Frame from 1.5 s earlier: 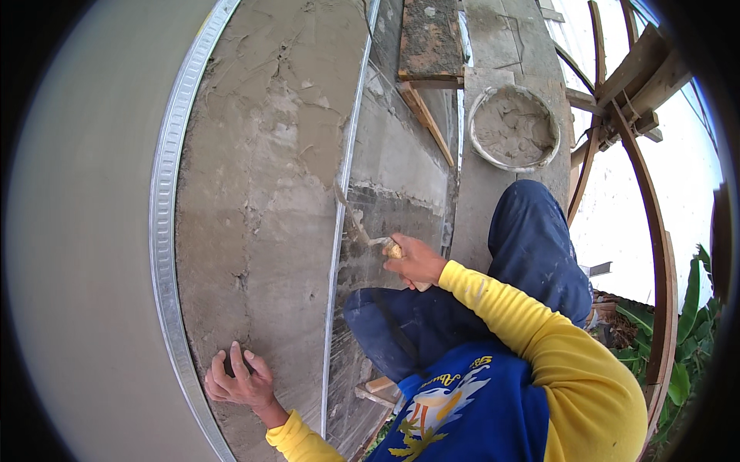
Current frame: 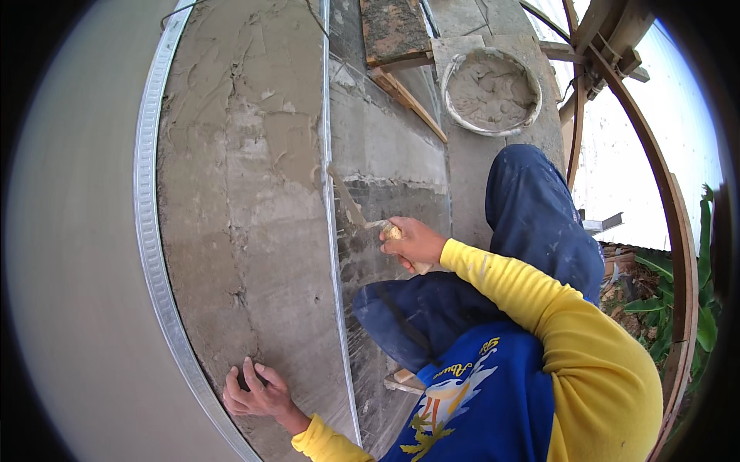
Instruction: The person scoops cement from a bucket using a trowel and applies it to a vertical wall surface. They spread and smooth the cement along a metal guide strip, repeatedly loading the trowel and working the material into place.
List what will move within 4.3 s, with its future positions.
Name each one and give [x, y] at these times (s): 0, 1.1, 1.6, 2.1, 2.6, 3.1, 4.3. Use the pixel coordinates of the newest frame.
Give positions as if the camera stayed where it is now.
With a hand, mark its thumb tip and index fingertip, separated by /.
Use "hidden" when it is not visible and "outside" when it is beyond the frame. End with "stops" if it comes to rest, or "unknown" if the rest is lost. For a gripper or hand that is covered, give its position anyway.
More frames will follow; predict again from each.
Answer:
trowel with wooden handle: [356, 215] [500, 78] [500, 93] [390, 92] [315, 186] [298, 197] [308, 172]
left hand: [254, 368]/[245, 361] [255, 366]/[247, 360] [258, 364]/[251, 359] [261, 362]/[252, 358] [258, 366]/[252, 362] [257, 366]/[250, 363] [269, 365]/[254, 367]
right hand: [384, 247]/[387, 239] [516, 97]/[529, 96] [513, 116]/[524, 127] [424, 134]/[421, 125] [344, 222]/[347, 203] [326, 218]/[325, 197] [337, 185]/[334, 169]

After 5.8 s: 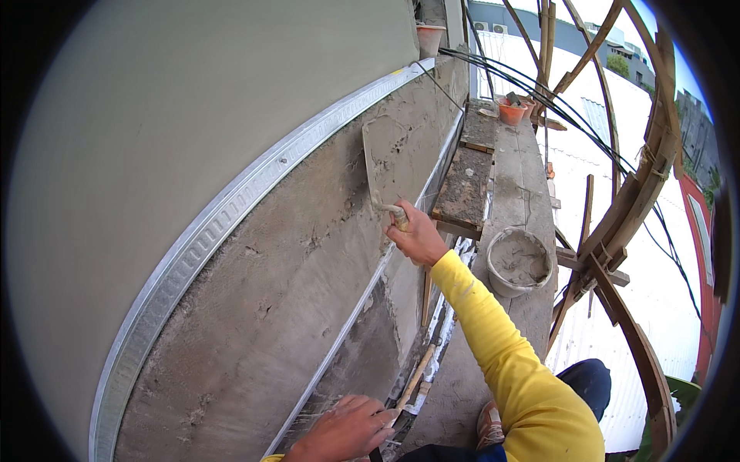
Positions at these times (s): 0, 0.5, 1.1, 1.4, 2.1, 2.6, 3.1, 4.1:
trowel with wooden handle: [382, 187] [360, 203] [404, 149] [358, 261] [524, 259] [530, 264] [410, 171] [302, 260]
left hand: [391, 433]/[394, 414] [385, 437]/[390, 415] [371, 446]/[372, 430] [379, 447]/[385, 423] [366, 456]/[371, 432] [385, 443]/[385, 419] [380, 456]/[385, 429] outside/[365, 446]
right hand: [388, 228]/[395, 216] [386, 235]/[391, 220] [407, 187]/[412, 179] [391, 294]/[395, 276] [531, 265]/[544, 267] [542, 278]/[548, 292] [421, 224]/[432, 201] [349, 295]/[352, 273]

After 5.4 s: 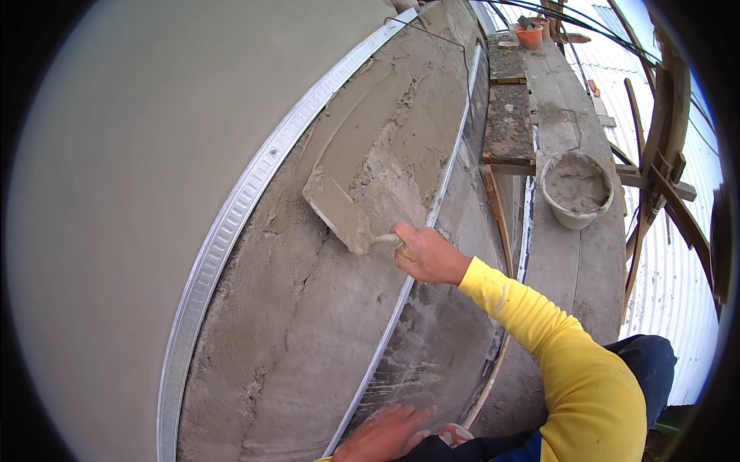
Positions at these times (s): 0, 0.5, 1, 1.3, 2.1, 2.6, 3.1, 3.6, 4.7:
trowel with wooden handle: [349, 229] [313, 281] [429, 108] [403, 222] [520, 190] [571, 189] [558, 172] [389, 262] [400, 199]
left hand: [427, 433]/[431, 405] [421, 435]/[424, 407] [413, 438]/[421, 414] [422, 435]/[428, 408] [433, 429]/[447, 400] [436, 423]/[447, 395] [446, 422]/[453, 394] [423, 434]/[430, 404] [422, 432]/[430, 401]
right hand: [398, 252]/[400, 232] [376, 292]/[378, 276] [438, 142]/[448, 133] [421, 251]/[431, 236] [543, 227]/[549, 223] [578, 195]/[591, 205] [561, 207]/[563, 213] [414, 284]/[424, 271] [435, 225]/[439, 217]

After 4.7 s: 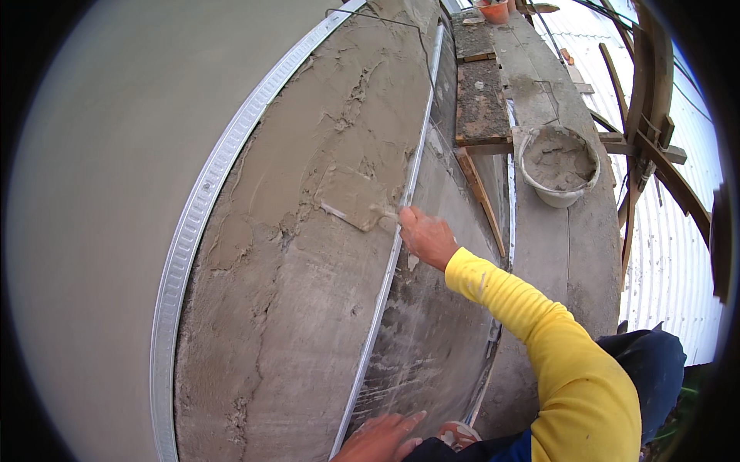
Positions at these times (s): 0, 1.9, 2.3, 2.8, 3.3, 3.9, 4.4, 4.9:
trowel with wooden handle: [362, 204] [398, 245] [371, 302] [370, 287] [573, 159] [574, 161] [415, 254] [384, 266]
left hand: [413, 444]/[418, 412] [416, 455]/[419, 425] [416, 451]/[421, 421] [420, 442]/[424, 412] [426, 436]/[435, 407] [434, 427]/[440, 398] [428, 443]/[434, 414] [425, 461]/[414, 452]
right hand: [403, 227]/[406, 218] [397, 288]/[403, 281] [376, 345]/[379, 333] [405, 321]/[409, 304] [583, 179]/[594, 180] [582, 184]/[590, 198] [409, 297]/[422, 281] [385, 304]/[392, 294]

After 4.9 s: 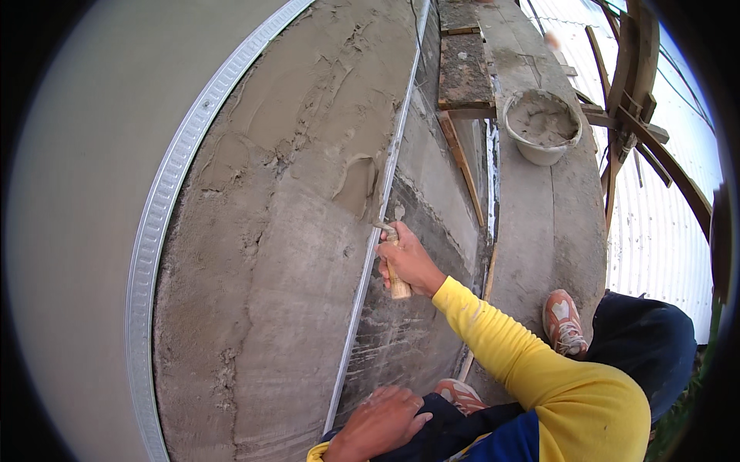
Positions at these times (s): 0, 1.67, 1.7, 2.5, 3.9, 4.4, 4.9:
trowel with wooden handle: [372, 210] [386, 191] [381, 188] [388, 142] [358, 189] [299, 197] [306, 123]
left hand: [430, 417]/[417, 409] [426, 414]/[414, 402] [427, 414]/[415, 403] [428, 401]/[416, 391] [431, 417]/[418, 406] [429, 411]/[414, 402] [425, 408]/[415, 402]
right hand: [375, 248]/[382, 239] [375, 228]/[379, 221] [378, 219]/[382, 213] [392, 177]/[393, 169] [370, 230]/[373, 220] [328, 241]/[328, 221] [355, 137]/[357, 131]

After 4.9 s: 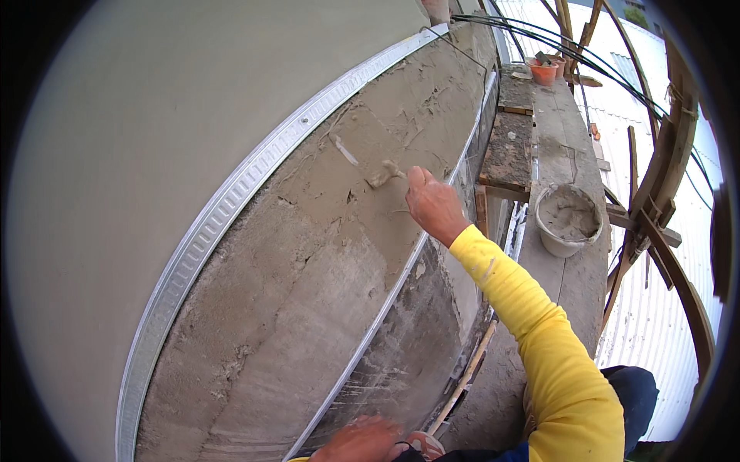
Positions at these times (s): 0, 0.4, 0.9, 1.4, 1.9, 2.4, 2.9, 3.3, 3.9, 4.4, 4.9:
trowel with wooden handle: [373, 162] [386, 221] [541, 205] [566, 215] [594, 216] [489, 168] [362, 304] [349, 225] [305, 311] [385, 157] [307, 278]
left hand: [403, 447]/[394, 440] [406, 446]/[395, 438] [420, 434]/[412, 421] [418, 447]/[404, 449] [408, 338]/[402, 315] [109, 429]/[99, 400] outside/[111, 451] unknown
right hand: [412, 189]/[416, 185] [401, 256]/[411, 244] [570, 221]/[577, 217] [574, 222]/[594, 234] [605, 236]/[610, 253] [506, 214]/[506, 206] [367, 345]/[378, 328] [362, 279]/[373, 252] [334, 348]/[340, 326] [413, 192]/[422, 182] [346, 313]/[347, 293]

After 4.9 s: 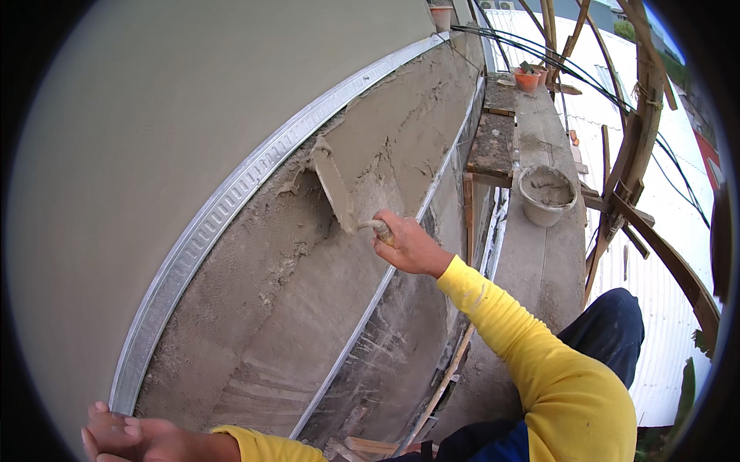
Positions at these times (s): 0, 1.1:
trowel with wooden handle: [342, 208] [417, 188]
left hand: [98, 451]/[83, 430] [88, 437]/[76, 429]
right hand: [376, 240]/[377, 222] [421, 220]/[431, 210]

